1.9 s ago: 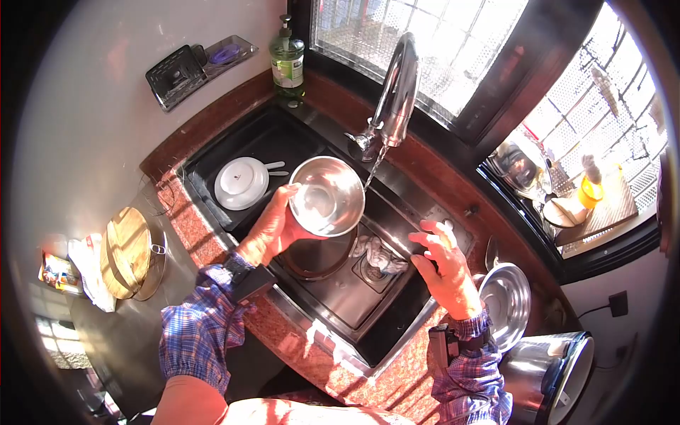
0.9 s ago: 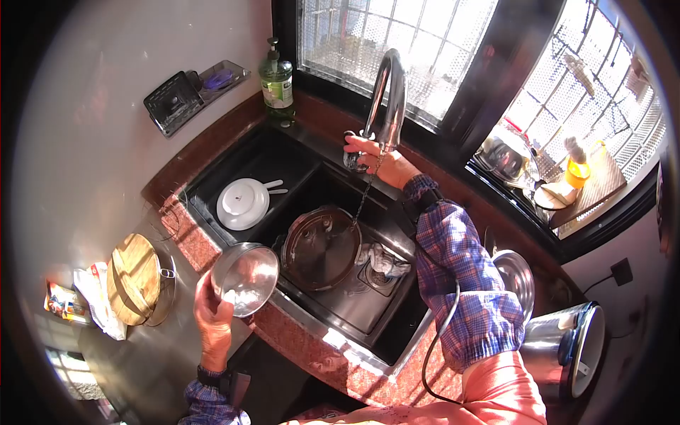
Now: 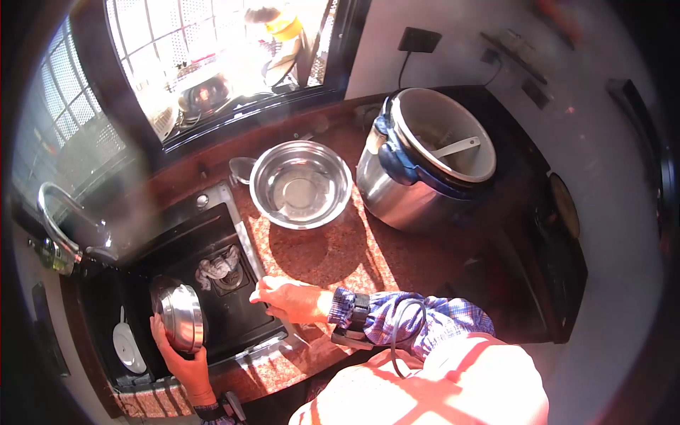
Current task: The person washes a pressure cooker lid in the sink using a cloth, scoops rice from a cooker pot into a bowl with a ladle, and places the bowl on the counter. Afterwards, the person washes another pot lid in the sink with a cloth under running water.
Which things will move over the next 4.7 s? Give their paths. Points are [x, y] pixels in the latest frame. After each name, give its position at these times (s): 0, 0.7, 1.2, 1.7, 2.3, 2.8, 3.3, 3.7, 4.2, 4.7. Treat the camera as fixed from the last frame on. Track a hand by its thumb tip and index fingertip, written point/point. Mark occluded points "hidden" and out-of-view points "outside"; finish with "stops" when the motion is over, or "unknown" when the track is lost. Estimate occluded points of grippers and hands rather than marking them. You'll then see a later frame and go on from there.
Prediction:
small steel bowl: [183, 319] [362, 286] [367, 272] [305, 310] [371, 276] stops
metal inner cooker pot: [444, 136] [444, 136] [444, 136] [444, 136] [444, 136] [447, 139] [436, 138] [439, 138] [453, 129] [489, 98]
left hand: [190, 344]/[158, 321] [329, 292]/[332, 291] [345, 300]/[336, 291] [289, 336]/[272, 323] [351, 287]/[341, 281] [416, 129]/[401, 124] [400, 125]/[379, 120] [408, 114]/[387, 123] [421, 100]/[408, 112] [522, 57]/[469, 31]
right hand: [268, 313]/[259, 304] [468, 258]/[468, 258] [500, 223]/[501, 227] [510, 191]/[509, 177] [494, 119]/[493, 116] [476, 120]/[481, 121] [477, 121]/[477, 121] [477, 121]/[479, 120] [485, 110]/[487, 112] [552, 92]/[545, 93]

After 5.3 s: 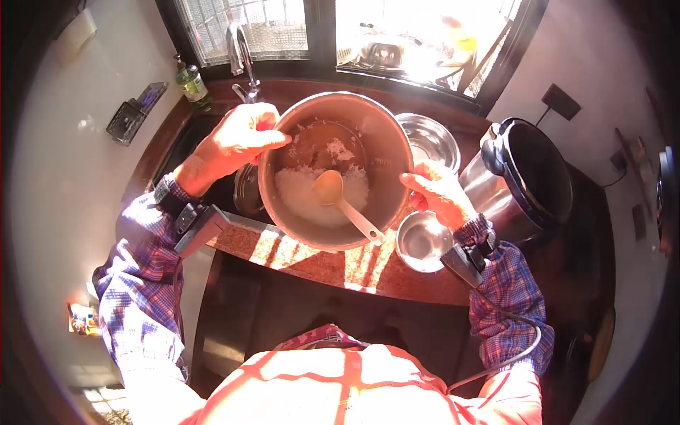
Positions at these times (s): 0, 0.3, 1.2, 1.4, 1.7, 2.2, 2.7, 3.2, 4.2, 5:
small steel bowl: [424, 241] [424, 241] [424, 241] [424, 241] [424, 241] [424, 241] [424, 241] [433, 241] [445, 240] [445, 240]
metal inner cooker pot: [336, 171] [345, 182] [360, 194] [363, 197] [365, 201] [359, 201] [355, 198] [350, 196] [358, 202] [367, 203]
white plastic ladle: [346, 207] [346, 207] [391, 216] [396, 188] [397, 212] [368, 230] [375, 242] [374, 245] [374, 245] [394, 241]
left hand: [290, 136]/[269, 138] [300, 151]/[284, 154] [331, 169]/[314, 172] [331, 172]/[314, 172] [334, 172]/[318, 174] [330, 171]/[311, 178] [331, 173]/[307, 182] [318, 170]/[305, 177] [330, 175]/[311, 183] [345, 179]/[327, 189]
right hand: [405, 174]/[414, 182] [402, 182]/[409, 188] [408, 230]/[406, 220] [410, 213]/[406, 205] [409, 226]/[407, 219] [398, 239]/[387, 233] [395, 255]/[386, 244] [428, 277]/[435, 263] [421, 279]/[423, 263] [430, 263]/[416, 257]

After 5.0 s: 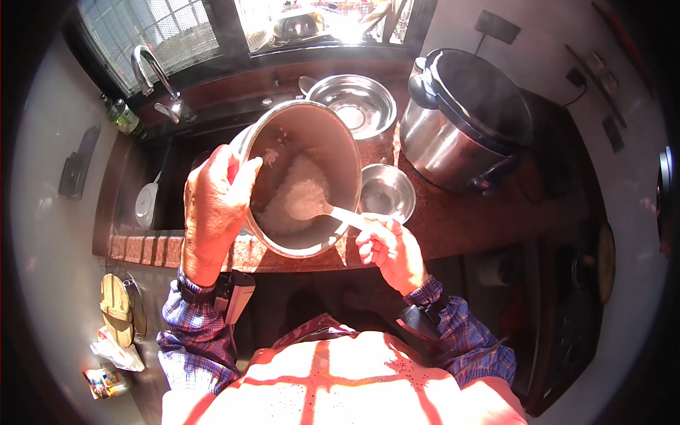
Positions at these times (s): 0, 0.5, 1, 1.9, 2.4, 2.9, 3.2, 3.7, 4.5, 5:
white plastic ladle: [331, 210] [414, 207] [399, 191] [322, 203] [414, 198] [415, 188] [333, 168] [305, 208] [406, 211] [348, 183]
left hand: [251, 161]/[235, 176] [259, 157]/[239, 173] [262, 158]/[245, 174] [266, 158]/[251, 171] [272, 153]/[254, 169] [268, 155]/[250, 170] [268, 159]/[253, 168] [255, 160]/[240, 171] stops
right hand: [380, 223]/[364, 221] [445, 235]/[437, 225] [439, 216]/[428, 205] [370, 209]/[357, 205] [453, 221]/[442, 212] [450, 212]/[440, 203] [359, 191]/[348, 176] [349, 209]/[338, 206] [437, 231]/[430, 222] [383, 199]/[374, 185]

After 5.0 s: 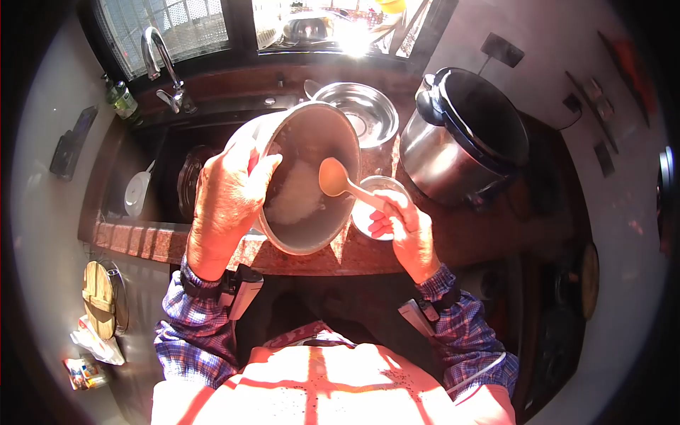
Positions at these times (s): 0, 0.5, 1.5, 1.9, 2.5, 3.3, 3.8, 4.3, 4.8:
metal inner cooker pot: [303, 177] [298, 178] [307, 173] [303, 174] [295, 173] [306, 171] [300, 172] [284, 168] [264, 183]
white plastic ladle: [355, 190] [295, 212] [405, 223] [363, 188] [292, 211] [415, 214] [389, 189] [299, 200] [267, 201]
left hand: [271, 159]/[252, 166] [270, 161]/[261, 158] [269, 154]/[250, 165] [271, 157]/[252, 169] [265, 156]/[251, 160] [268, 151]/[250, 162] [267, 153]/[251, 162] [254, 150]/[239, 153] [235, 156]/[218, 164]
right hand: [387, 208]/[378, 194] [334, 213]/[325, 210] [433, 244]/[428, 234] [401, 207]/[391, 194] [332, 213]/[321, 210] [447, 235]/[439, 224] [426, 212]/[416, 201] [317, 208]/[307, 203] [314, 207]/[302, 202]

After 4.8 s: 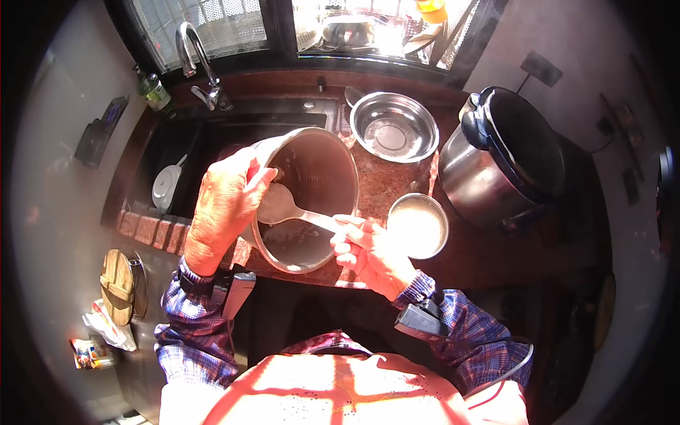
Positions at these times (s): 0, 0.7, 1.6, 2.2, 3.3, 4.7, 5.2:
metal inner cooker pot: [304, 200] [355, 206] [333, 197] [331, 206] [334, 206] [332, 194] [333, 198]
white plastic ladle: [304, 215] [447, 244] [332, 217] [327, 186] [346, 225] [348, 173] [357, 188]
left hand: [274, 169]/[256, 175] [317, 162]/[298, 173] [298, 159]/[272, 153] [293, 163]/[269, 163] [299, 162]/[282, 161] [308, 139]/[287, 137] [307, 140]/[285, 141]
right hand: [352, 226]/[340, 218] [470, 271]/[466, 256] [356, 234]/[347, 219] [344, 215]/[342, 209] [366, 238]/[367, 233] [367, 214]/[360, 196] [370, 222]/[372, 218]

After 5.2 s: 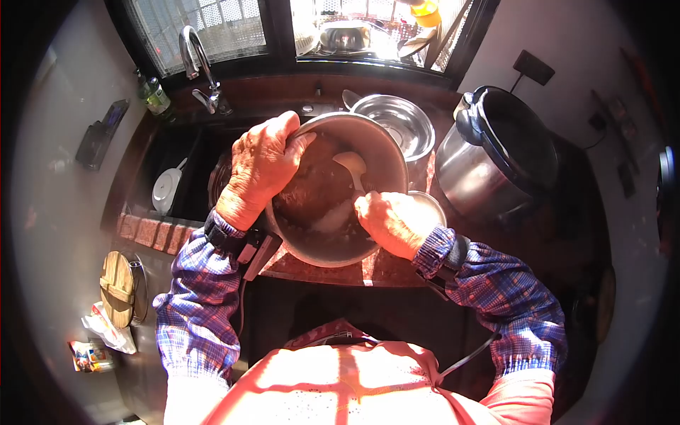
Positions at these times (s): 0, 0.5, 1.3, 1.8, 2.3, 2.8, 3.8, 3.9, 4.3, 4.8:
metal inner cooker pot: [335, 189] [347, 187] [413, 155] [425, 165] [428, 164] [421, 167] [423, 169] [426, 169] [417, 160] [415, 173]
white plastic ladle: [357, 182] [356, 203] [407, 176] [421, 203] [452, 236] [416, 182] [395, 196] [399, 203] [453, 247] [393, 201]
left hand: [310, 135]/[289, 136] [312, 148]/[310, 143] [367, 139]/[394, 118] [375, 150]/[400, 135] [387, 152]/[408, 136] [382, 150]/[405, 130] [377, 149]/[400, 128] [370, 148]/[392, 126] [370, 139]/[397, 114] [362, 149]/[382, 133]
right hand: [370, 214]/[372, 211] [389, 228]/[375, 214] [437, 206]/[422, 188] [450, 239]/[439, 223] [480, 271]/[474, 256] [441, 210]/[430, 194] [425, 226]/[413, 210] [423, 240]/[412, 223] [476, 279]/[470, 264] [419, 231]/[408, 215]

